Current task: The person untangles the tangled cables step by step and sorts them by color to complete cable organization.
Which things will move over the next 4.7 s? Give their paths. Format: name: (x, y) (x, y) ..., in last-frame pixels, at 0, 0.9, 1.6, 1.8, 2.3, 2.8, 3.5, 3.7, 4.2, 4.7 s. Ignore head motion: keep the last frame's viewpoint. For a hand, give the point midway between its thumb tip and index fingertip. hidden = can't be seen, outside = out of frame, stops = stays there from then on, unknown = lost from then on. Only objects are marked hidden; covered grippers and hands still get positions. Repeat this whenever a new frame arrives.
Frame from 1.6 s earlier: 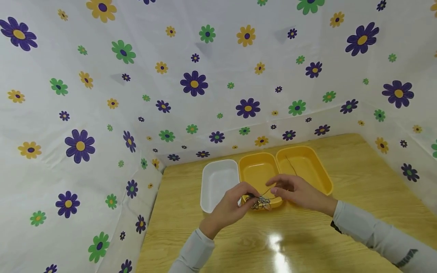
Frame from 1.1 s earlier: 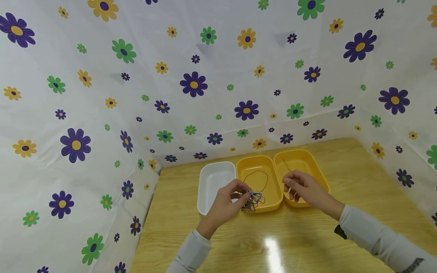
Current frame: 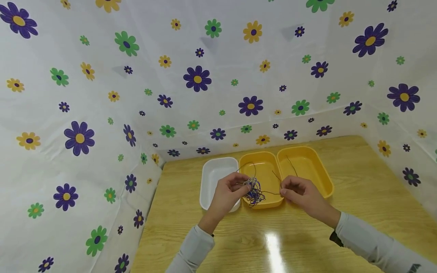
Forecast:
tangled bundle of colored wires: (255, 193) (262, 198) (263, 198) (264, 200) (265, 202) (261, 201) (263, 205) (262, 207) (260, 209) (259, 202)
thin brown wire: (270, 193) (257, 166) (259, 165) (260, 167) (261, 172) (261, 171) (261, 175) (261, 180) (262, 183) (265, 181)
left hand: (242, 180) (248, 186) (249, 188) (249, 188) (251, 189) (248, 187) (252, 191) (252, 192) (251, 194) (250, 188)
right hand: (270, 188) (254, 186) (254, 186) (256, 188) (260, 190) (259, 190) (256, 194) (258, 195) (254, 197) (260, 198)

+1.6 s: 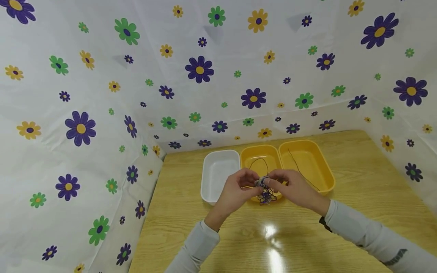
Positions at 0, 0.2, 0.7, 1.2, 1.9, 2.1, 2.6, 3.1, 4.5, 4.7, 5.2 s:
tangled bundle of colored wires: (265, 192) (265, 194) (267, 196) (263, 195) (265, 199) (264, 201) (262, 203) (261, 196) (264, 187) (265, 188) (256, 183)
thin brown wire: (262, 159) (262, 161) (263, 166) (263, 165) (263, 169) (263, 174) (264, 177) (267, 176) (272, 170) (272, 169) (269, 182)
left hand: (251, 181) (251, 181) (253, 183) (250, 181) (254, 185) (254, 186) (252, 188) (251, 181) (253, 176) (254, 176) (243, 171)
right hand: (256, 180) (258, 182) (262, 183) (261, 184) (258, 188) (260, 188) (256, 191) (262, 192) (263, 188) (263, 185) (270, 191)

